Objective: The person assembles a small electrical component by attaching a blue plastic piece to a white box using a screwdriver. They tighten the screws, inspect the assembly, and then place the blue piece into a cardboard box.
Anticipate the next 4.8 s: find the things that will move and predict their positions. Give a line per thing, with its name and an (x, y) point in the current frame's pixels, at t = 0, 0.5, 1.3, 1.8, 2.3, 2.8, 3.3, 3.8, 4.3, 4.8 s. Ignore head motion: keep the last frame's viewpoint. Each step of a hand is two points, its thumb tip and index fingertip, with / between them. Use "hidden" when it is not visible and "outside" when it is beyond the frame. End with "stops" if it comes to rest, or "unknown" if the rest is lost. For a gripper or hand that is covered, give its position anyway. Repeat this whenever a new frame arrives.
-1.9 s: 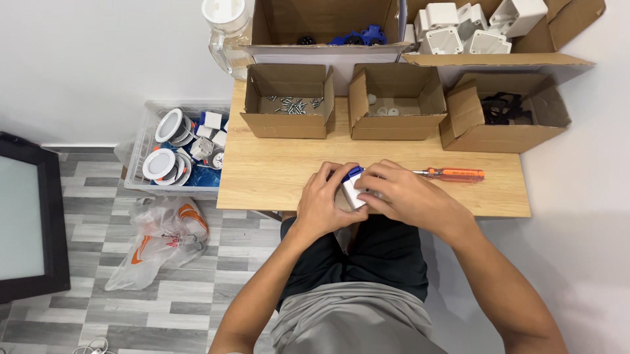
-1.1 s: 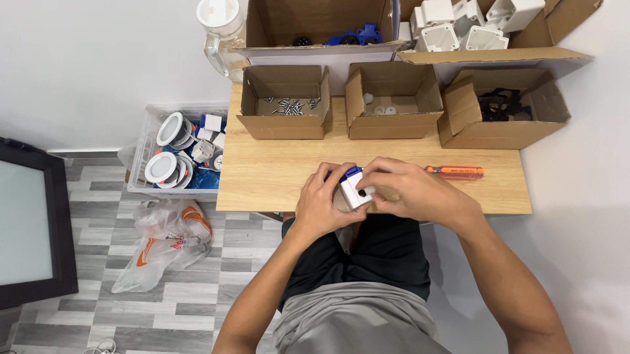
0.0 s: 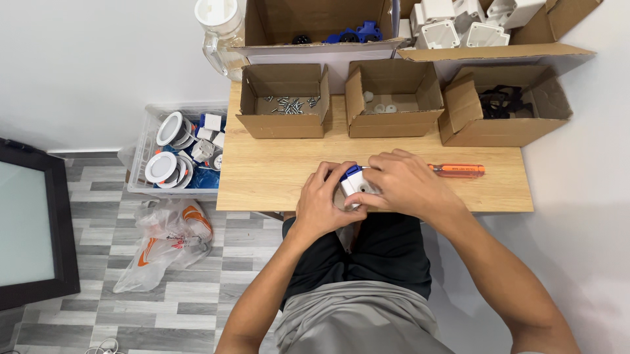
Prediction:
white box with blue socket: (355, 186) (354, 186) (354, 186) (357, 187) (356, 187) (356, 187) (356, 187) (363, 190) (357, 186) (338, 174)
orange-handled screwdriver: (434, 169) (434, 169) (434, 169) (434, 169) (434, 169) (434, 169) (434, 169) (434, 169) (434, 169) (422, 174)
small white plastic threaded cap: (364, 188) (367, 187) (367, 187) (364, 189) (368, 187) (372, 185) (368, 183) (409, 71) (383, 100) (383, 100)
left hand: (363, 208)/(354, 165) (363, 207)/(353, 164) (364, 207)/(354, 165) (364, 208)/(353, 165) (365, 207)/(353, 165) (365, 205)/(353, 165) (365, 207)/(353, 165) (364, 210)/(361, 164) (368, 206)/(362, 169) (333, 186)/(346, 160)
right hand: (349, 199)/(378, 187) (359, 195)/(367, 186) (361, 196)/(371, 187) (359, 200)/(370, 179) (375, 190)/(367, 184) (371, 191)/(371, 183) (367, 188)/(364, 182) (404, 94)/(404, 71) (431, 148)/(433, 142) (438, 183)/(441, 169)

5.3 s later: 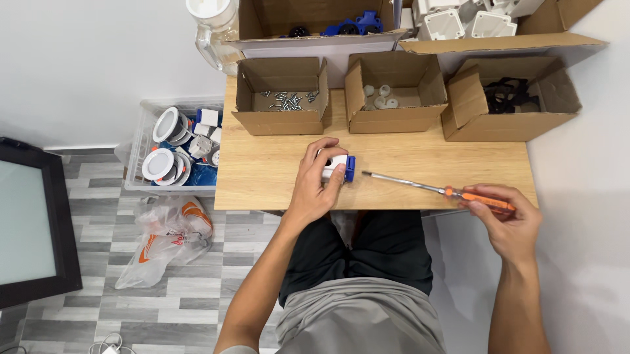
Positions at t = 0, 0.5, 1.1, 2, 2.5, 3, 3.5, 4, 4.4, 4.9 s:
orange-handled screwdriver: (439, 191) (432, 198) (430, 199) (431, 201) (427, 202) (427, 198) stops
left hand: (342, 166)/(345, 154) (343, 167)/(348, 155) (358, 185)/(350, 159) (361, 191)/(352, 159) (358, 189)/(352, 159) (357, 190)/(351, 160) (346, 192)/(352, 161) stops
right hand: (471, 203)/(478, 192) (466, 208)/(469, 201) (466, 204)/(467, 201) (470, 203)/(462, 204) (460, 207)/(448, 209) (452, 221)/(455, 192) (458, 216)/(456, 201) (465, 194)/(448, 201) (459, 214)/(466, 202) (468, 198)/(463, 194)

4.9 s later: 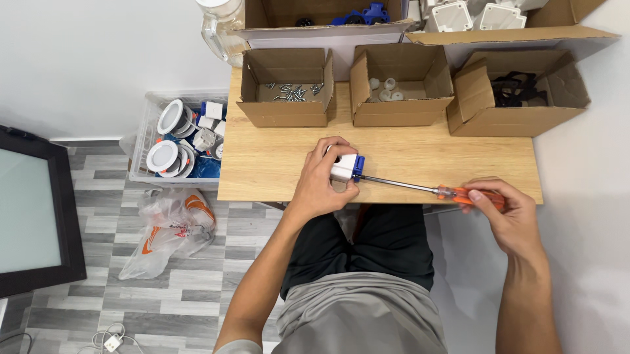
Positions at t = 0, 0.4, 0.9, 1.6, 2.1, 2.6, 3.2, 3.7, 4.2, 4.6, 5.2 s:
orange-handled screwdriver: (433, 191) (434, 188) (434, 190) (433, 191) (434, 190) (436, 192) (433, 198) (440, 196) (418, 202) (379, 206) (412, 209)
small metal screw: (356, 177) (357, 176) (357, 176) (357, 176) (358, 176) (357, 177) (358, 177) (359, 177) (355, 164) (317, 164) hidden
left hand: (350, 185)/(355, 154) (350, 185)/(355, 154) (350, 185)/(355, 153) (349, 185)/(355, 153) (350, 186)/(355, 154) (350, 185)/(355, 154) (349, 185)/(354, 153) (350, 185)/(354, 154) (326, 173)/(328, 146) (313, 168)/(329, 151) (295, 164)/(297, 160)
right hand: (472, 194)/(468, 190) (465, 211)/(472, 187) (472, 199)/(466, 189) (469, 197)/(463, 191) (458, 209)/(465, 183) (471, 207)/(471, 196) (468, 204)/(458, 199) (471, 217)/(485, 211) (439, 232)/(455, 220) (402, 236)/(413, 223) (433, 240)/(433, 214)

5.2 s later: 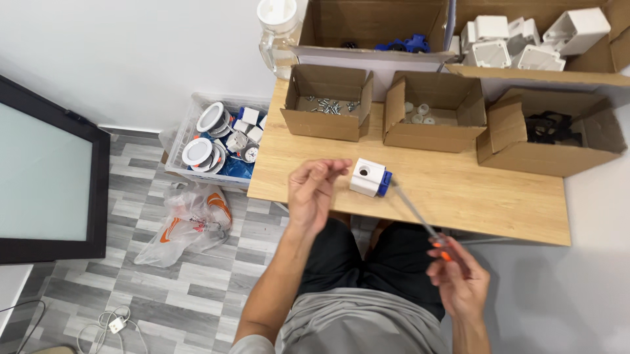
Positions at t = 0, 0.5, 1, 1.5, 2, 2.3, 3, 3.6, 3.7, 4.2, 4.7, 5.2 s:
white box with blue socket: (370, 178) (370, 178) (373, 176) (372, 183) (381, 175) (383, 173) (384, 172) (382, 170) (381, 170) (375, 170) (380, 171) (381, 171)
orange-handled screwdriver: (430, 231) (455, 229) (476, 222) (480, 221) (472, 208) (469, 206) (467, 202) (466, 203) (464, 200) (472, 212) (463, 209) (465, 203)
left hand: (326, 169)/(329, 166) (317, 88)/(322, 64) (380, 195)/(385, 161) (390, 200)/(385, 177) (396, 195)/(397, 166) (397, 191)/(397, 168) (399, 186)/(400, 167) (398, 182)/(397, 162) (396, 181)/(396, 163) (386, 179)/(389, 165) (395, 183)/(395, 164) (395, 182)/(396, 163)
right hand: (448, 264)/(451, 239) (477, 265)/(470, 241) (517, 257)/(515, 243) (539, 240)/(532, 236) (527, 215)/(521, 215) (521, 207)/(513, 211) (495, 220)/(503, 202) (496, 218)/(506, 205) (492, 208)/(499, 188) (505, 227)/(514, 212) (501, 210)/(493, 208) (496, 220)/(502, 196)

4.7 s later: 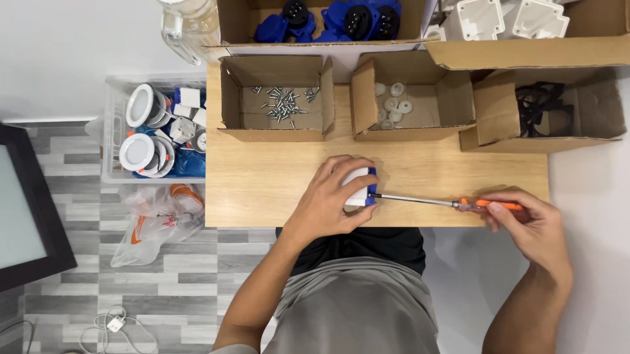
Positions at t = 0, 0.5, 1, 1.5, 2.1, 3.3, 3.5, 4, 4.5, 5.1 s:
orange-handled screwdriver: (451, 204) (453, 200) (459, 203) (460, 208) (458, 207) (463, 198) (458, 195) (456, 180) (480, 186) (470, 194)
small metal screw: (371, 196) (372, 193) (373, 195) (369, 197) (369, 197) (377, 183) (367, 184) (304, 111) hidden hidden
left hand: (378, 202)/(376, 180) (377, 199)/(377, 179) (374, 201)/(374, 180) (366, 200)/(369, 182) (374, 199)/(371, 180) (374, 189)/(375, 185) (358, 183)/(363, 184) (297, 114)/(302, 112) (375, 216)/(369, 168) (371, 194)/(384, 164)
right hand: (491, 205)/(482, 201) (487, 219)/(493, 190) (501, 208)/(499, 199) (498, 223)/(494, 200) (496, 225)/(507, 210) (513, 215)/(526, 206) (508, 210)/(520, 201) (501, 196)/(515, 185) (537, 186)/(527, 177) (535, 196)/(525, 190)

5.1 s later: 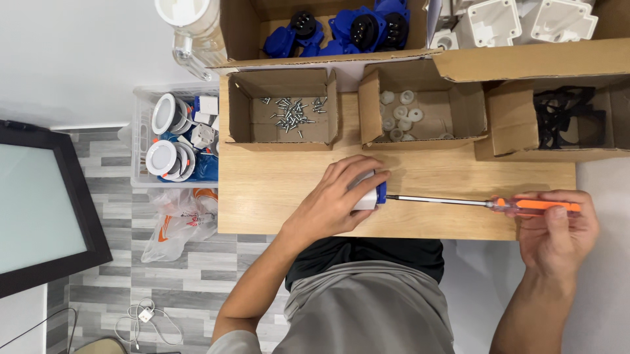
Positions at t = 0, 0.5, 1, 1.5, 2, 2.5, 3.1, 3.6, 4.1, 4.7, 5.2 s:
orange-handled screwdriver: (484, 204) (485, 211) (479, 216) (475, 224) (475, 215) stops
left hand: (375, 204)/(387, 174) (388, 211)/(384, 191) (387, 212)/(386, 194) (380, 210)/(388, 193) (379, 210)/(387, 192) (380, 210)/(388, 191) (379, 209)/(393, 191) (379, 209)/(392, 191) (386, 209)/(392, 191) (379, 209)/(392, 193) (376, 211)/(384, 206)
right hand: (555, 207)/(545, 200) (553, 213)/(547, 207) (541, 215)/(535, 209) (529, 212)/(523, 249) (514, 229)/(525, 218) (521, 217)/(510, 210) (531, 210)/(506, 201) (515, 229)/(528, 211) (524, 205)/(515, 212) (523, 232)/(520, 201) (522, 224)/(530, 214)

